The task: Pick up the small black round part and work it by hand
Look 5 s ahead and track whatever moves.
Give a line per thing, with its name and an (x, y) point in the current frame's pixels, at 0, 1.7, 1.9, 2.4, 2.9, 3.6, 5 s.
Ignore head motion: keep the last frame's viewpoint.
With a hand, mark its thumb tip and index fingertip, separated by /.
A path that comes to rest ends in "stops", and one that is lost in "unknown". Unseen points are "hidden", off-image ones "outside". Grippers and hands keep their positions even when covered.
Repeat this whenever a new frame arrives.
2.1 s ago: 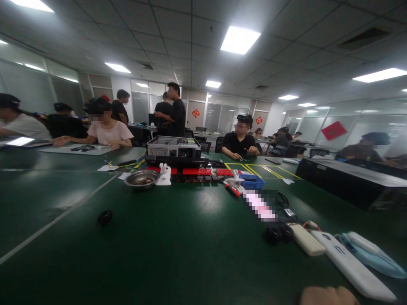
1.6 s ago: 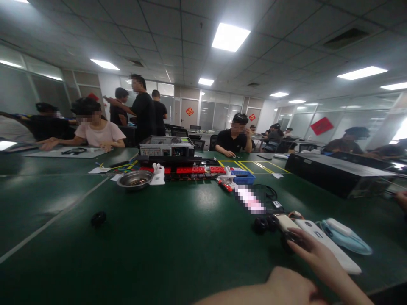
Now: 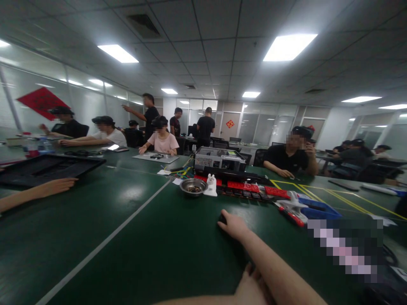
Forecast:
small black round part: (223, 219) (261, 241) (261, 241) (262, 241) (264, 240) (263, 237) (263, 242)
left hand: (272, 277)/(264, 271) (277, 245)/(265, 243) (275, 244)/(265, 246) (273, 239)/(267, 244) (258, 229)/(269, 246) (265, 231)/(265, 238) (278, 254)/(272, 237)
right hand: (221, 222)/(222, 217) (269, 235)/(267, 255) (270, 236)/(269, 255) (271, 237)/(270, 255) (265, 239)/(271, 246) (270, 239)/(267, 238) (274, 233)/(271, 246)

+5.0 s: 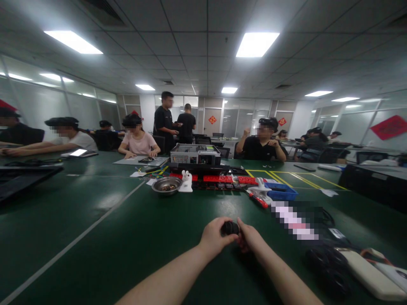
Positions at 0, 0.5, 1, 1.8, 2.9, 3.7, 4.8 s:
left hand: (236, 237)/(233, 222) (231, 225)/(230, 230) (232, 229)/(229, 216) (234, 235)/(232, 221) (233, 229)/(230, 223) (232, 231)/(230, 219) (233, 233)/(231, 219)
right hand: (237, 218)/(234, 231) (232, 225)/(233, 223) (236, 218)/(234, 231) (236, 218)/(233, 229) (234, 221)/(236, 232) stops

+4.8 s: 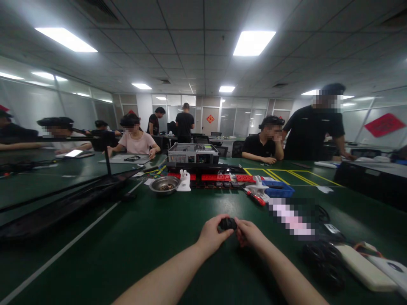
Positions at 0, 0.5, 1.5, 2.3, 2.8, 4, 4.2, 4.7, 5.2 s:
left hand: (232, 231)/(230, 218) (228, 222)/(227, 220) (229, 225)/(228, 222) (231, 230)/(229, 219) (229, 225)/(229, 224) (232, 233)/(231, 225) stops
right hand: (234, 217)/(236, 231) (232, 221)/(231, 219) (230, 225)/(229, 221) (231, 224)/(231, 227) (230, 232)/(227, 222) (234, 238)/(227, 221) (234, 239)/(228, 221) (233, 238)/(227, 222) (236, 226)/(230, 219)

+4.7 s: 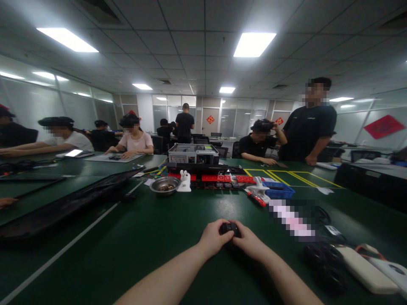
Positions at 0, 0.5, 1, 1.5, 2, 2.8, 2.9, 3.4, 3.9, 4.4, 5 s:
left hand: (232, 234)/(231, 226) (232, 231)/(230, 223) (228, 222)/(229, 225) (230, 228)/(229, 225) stops
right hand: (233, 238)/(227, 223) (236, 227)/(229, 220) (230, 226)/(229, 221) (232, 220)/(230, 216) (231, 224)/(231, 232) (233, 222)/(229, 226) (232, 224)/(229, 224) (231, 230)/(228, 218) (235, 218)/(231, 222) (232, 221)/(230, 232) (231, 224)/(229, 229)

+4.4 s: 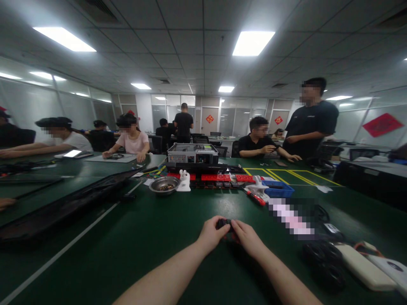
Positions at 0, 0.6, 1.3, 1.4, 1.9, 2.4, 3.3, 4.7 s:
left hand: (229, 226)/(228, 222) (230, 226)/(229, 222) (228, 225)/(227, 221) (228, 225)/(227, 221) (226, 221)/(225, 219) stops
right hand: (232, 220)/(230, 231) (231, 223)/(229, 229) (233, 220)/(232, 229) (232, 221)/(232, 232) (232, 220)/(229, 222) (230, 226)/(229, 222) (230, 227)/(228, 221) (230, 225)/(230, 227)

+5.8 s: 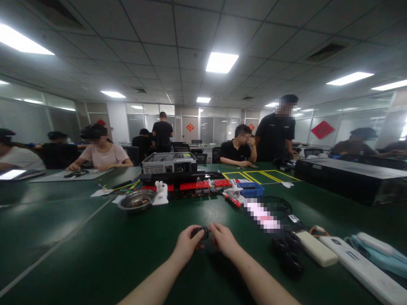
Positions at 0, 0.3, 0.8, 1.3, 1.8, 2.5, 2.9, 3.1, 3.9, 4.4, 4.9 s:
right hand: (210, 225)/(208, 233) (208, 229)/(208, 236) (208, 226)/(208, 236) (207, 234)/(204, 231) (208, 227)/(208, 238) (209, 225)/(207, 233) (208, 230)/(208, 238) (207, 234)/(204, 230) (207, 228)/(207, 238) (206, 234)/(203, 234) (208, 226)/(208, 238)

